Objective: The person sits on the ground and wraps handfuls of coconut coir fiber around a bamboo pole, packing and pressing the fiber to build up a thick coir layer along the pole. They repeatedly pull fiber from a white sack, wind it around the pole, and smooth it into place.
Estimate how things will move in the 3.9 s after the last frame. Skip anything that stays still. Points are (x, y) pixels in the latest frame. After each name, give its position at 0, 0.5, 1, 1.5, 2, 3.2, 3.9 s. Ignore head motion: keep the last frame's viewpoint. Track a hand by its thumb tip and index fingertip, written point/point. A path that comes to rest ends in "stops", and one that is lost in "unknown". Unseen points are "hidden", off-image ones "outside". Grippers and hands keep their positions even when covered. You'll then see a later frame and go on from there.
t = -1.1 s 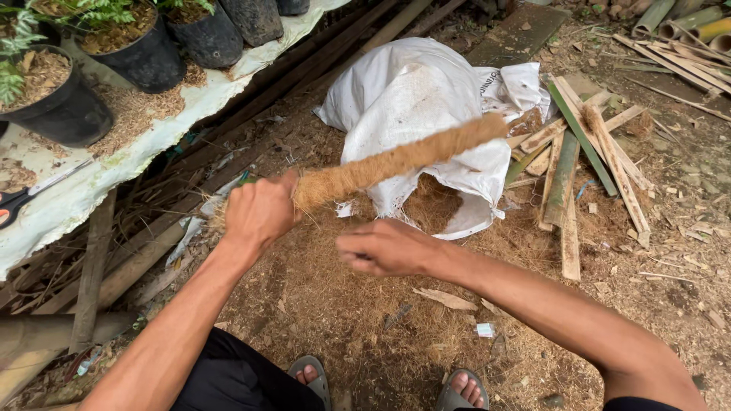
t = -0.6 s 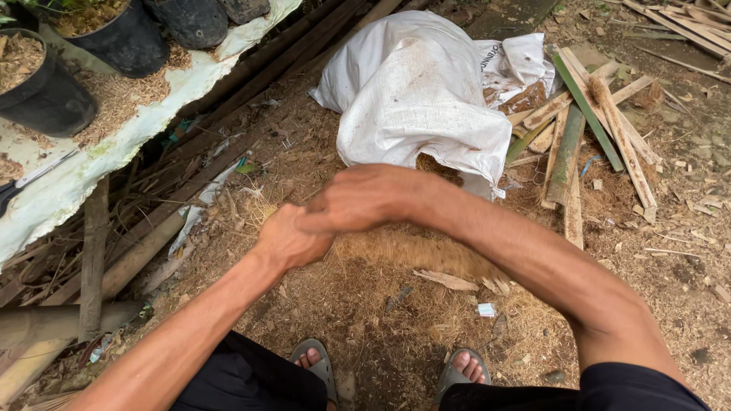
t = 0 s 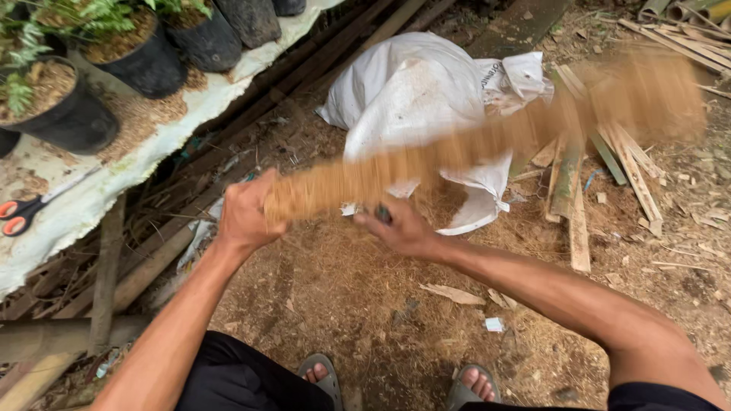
coir-wrapped bamboo pole: (457, 148) (475, 217) (434, 307) (435, 94) (430, 100) (373, 129) (387, 253)
small green thread spool: (383, 213) (375, 208) (366, 203) (345, 201) (361, 191) hidden hidden
left hand: (292, 197)/(286, 195) (306, 211)/(305, 223) (329, 217)/(323, 227) (318, 203)/(314, 168) (327, 214)/(323, 173) (289, 201)/(286, 180) (319, 221)/(322, 222)
right hand: (351, 232)/(357, 226) (311, 247)/(322, 247) (346, 224)/(360, 214) (316, 212)/(339, 219) (332, 191)/(343, 210) (318, 286)/(324, 280) (361, 160)/(362, 173)

